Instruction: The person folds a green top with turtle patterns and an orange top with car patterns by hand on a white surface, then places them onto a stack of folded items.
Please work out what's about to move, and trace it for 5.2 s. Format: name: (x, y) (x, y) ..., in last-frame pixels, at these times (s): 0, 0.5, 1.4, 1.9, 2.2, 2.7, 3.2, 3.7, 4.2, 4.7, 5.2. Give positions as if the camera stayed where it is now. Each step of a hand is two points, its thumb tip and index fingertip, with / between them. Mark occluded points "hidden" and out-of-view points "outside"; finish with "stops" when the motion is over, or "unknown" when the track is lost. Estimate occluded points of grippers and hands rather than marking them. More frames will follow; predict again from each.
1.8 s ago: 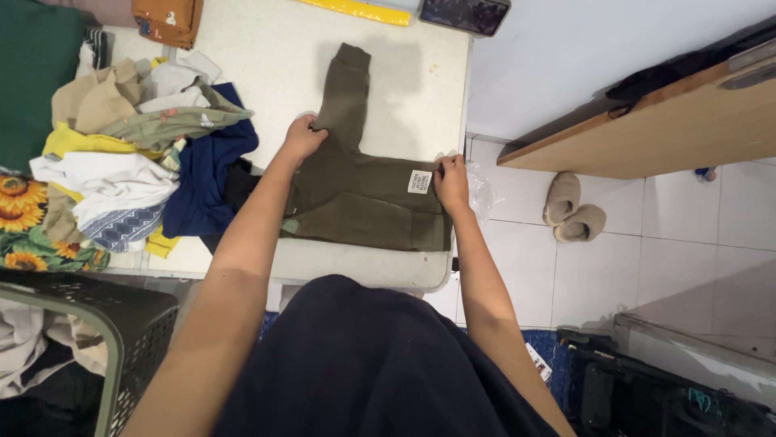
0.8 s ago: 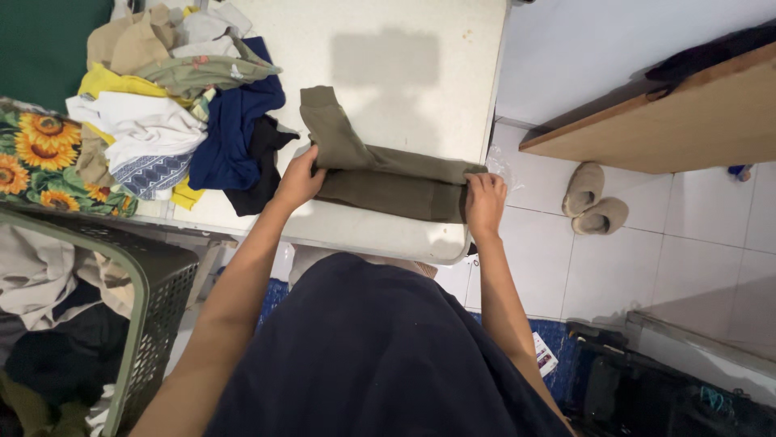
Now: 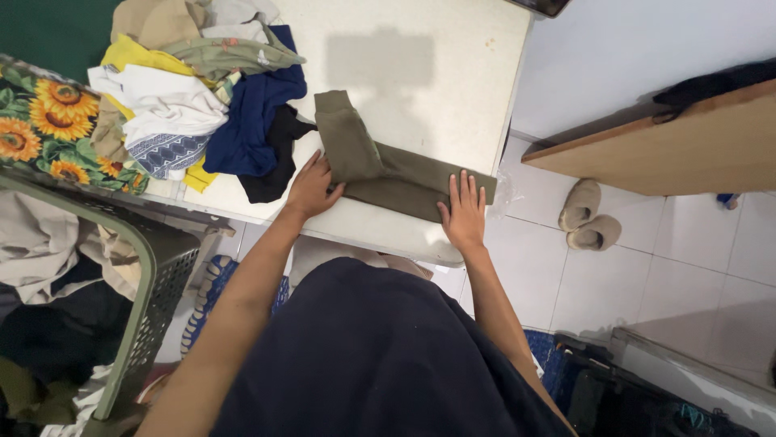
olive green long-sleeved top: (398, 180) (394, 179) (382, 180) (401, 172) (403, 180) (400, 183) (405, 174) (401, 181) stops
left hand: (342, 186)/(341, 166) (342, 186)/(344, 164) (341, 185)/(343, 162) (340, 186)/(344, 156) (340, 189)/(342, 162) (344, 191)/(346, 164) (333, 189)/(346, 157) (345, 170)/(364, 160) (361, 185)/(384, 161) (358, 164)/(355, 160) (357, 149)/(346, 146)
right hand: (439, 203)/(454, 175) (414, 151)/(419, 149) (354, 105)/(365, 105) (347, 166)/(340, 157) (340, 160)/(346, 149) (316, 161)/(326, 137) (366, 205)/(360, 181) (364, 218)/(362, 210) (375, 206)/(377, 209) (433, 199)/(432, 186) (454, 196)/(451, 193)

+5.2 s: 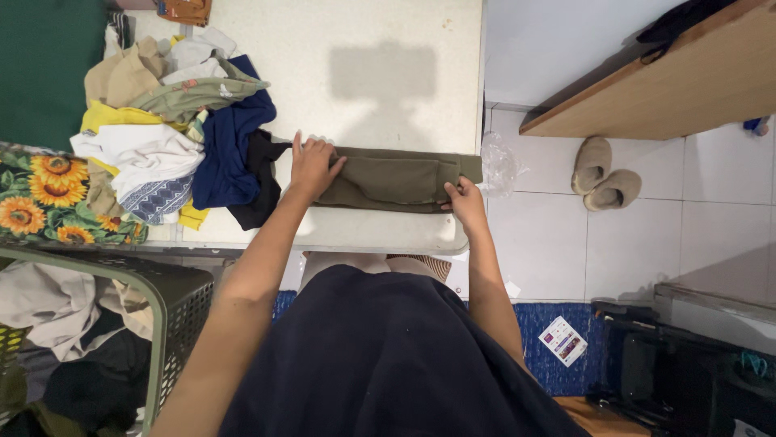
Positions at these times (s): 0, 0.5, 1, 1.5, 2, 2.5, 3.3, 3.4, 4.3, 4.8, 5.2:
olive green long-sleeved top: (388, 181) (388, 182) (396, 178) (385, 179) (389, 180) (389, 175) (380, 135) (381, 135) (381, 133) (385, 123) (381, 117)
left hand: (342, 159)/(331, 158) (338, 159)/(322, 153) (384, 184)/(386, 159) (378, 191)/(372, 155) (376, 191)/(367, 152) (376, 190)/(354, 150) (361, 193)/(340, 171) (347, 188)/(334, 174) (340, 179)/(354, 183) (349, 173)/(357, 181) (440, 314)/(453, 312)
right hand: (447, 183)/(443, 181) (449, 181)/(454, 182) (416, 169)/(426, 148) (386, 182)/(392, 156) (419, 176)/(428, 152) (372, 209)/(376, 173) (392, 168)/(373, 142) (407, 178)/(368, 163) (383, 217)/(361, 176) (396, 187)/(381, 172) (389, 152)/(392, 156)

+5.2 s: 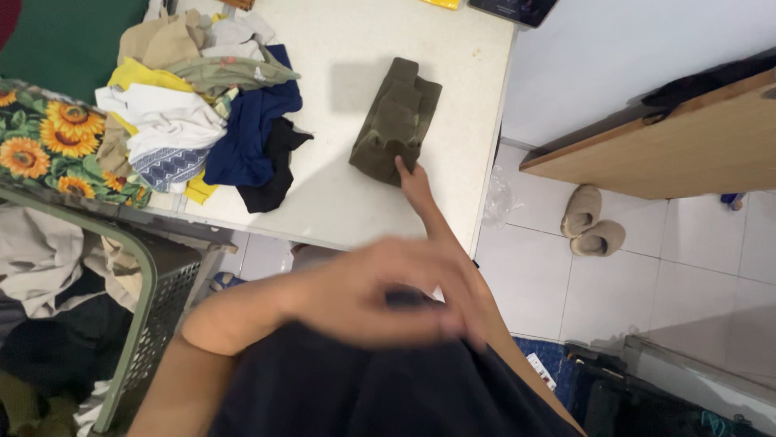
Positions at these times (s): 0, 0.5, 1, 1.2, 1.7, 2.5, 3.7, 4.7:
olive green long-sleeved top: (395, 124) (395, 120) (396, 121) (396, 121) (401, 101) (389, 136) stops
right hand: (398, 158)/(399, 164) (401, 145)/(402, 153) (402, 146)/(403, 154) (401, 145)/(403, 153) (402, 146)/(396, 151) (409, 149)/(407, 160) (400, 154)/(413, 157) (387, 196)/(389, 163)

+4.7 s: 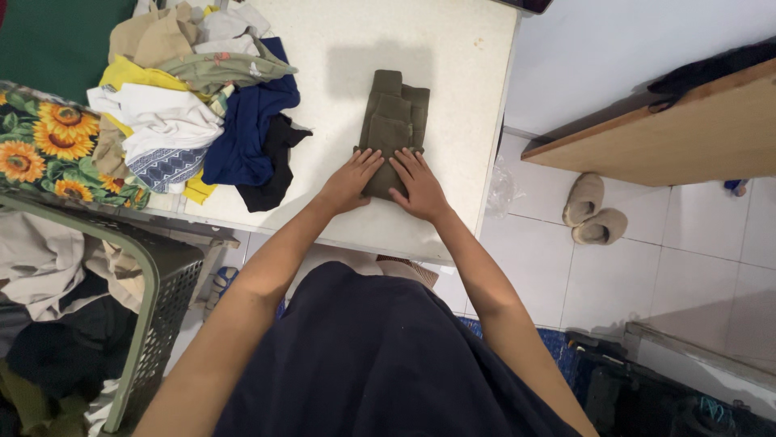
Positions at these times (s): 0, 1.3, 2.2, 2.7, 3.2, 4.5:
olive green long-sleeved top: (393, 132) (384, 152) (374, 163) (372, 170) (374, 187) outside
left hand: (368, 200)/(381, 158) (377, 151)/(364, 153) (377, 141)/(356, 161) (337, 157)/(359, 155) (361, 176)/(358, 164) outside
right hand: (390, 192)/(392, 158) (401, 140)/(414, 144) (383, 193)/(381, 147) (375, 194)/(386, 155) (384, 188)/(387, 169) outside

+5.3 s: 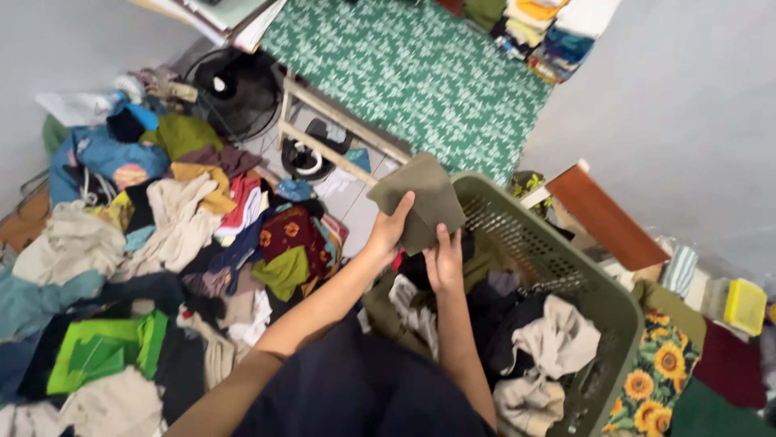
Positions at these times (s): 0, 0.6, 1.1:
olive green long-sleeved top: (420, 200) (419, 101) outside
left hand: (408, 195)/(412, 189) (415, 102)/(417, 102) outside
right hand: (442, 225)/(444, 209) (454, 179)/(463, 169) (474, 214)/(488, 213)

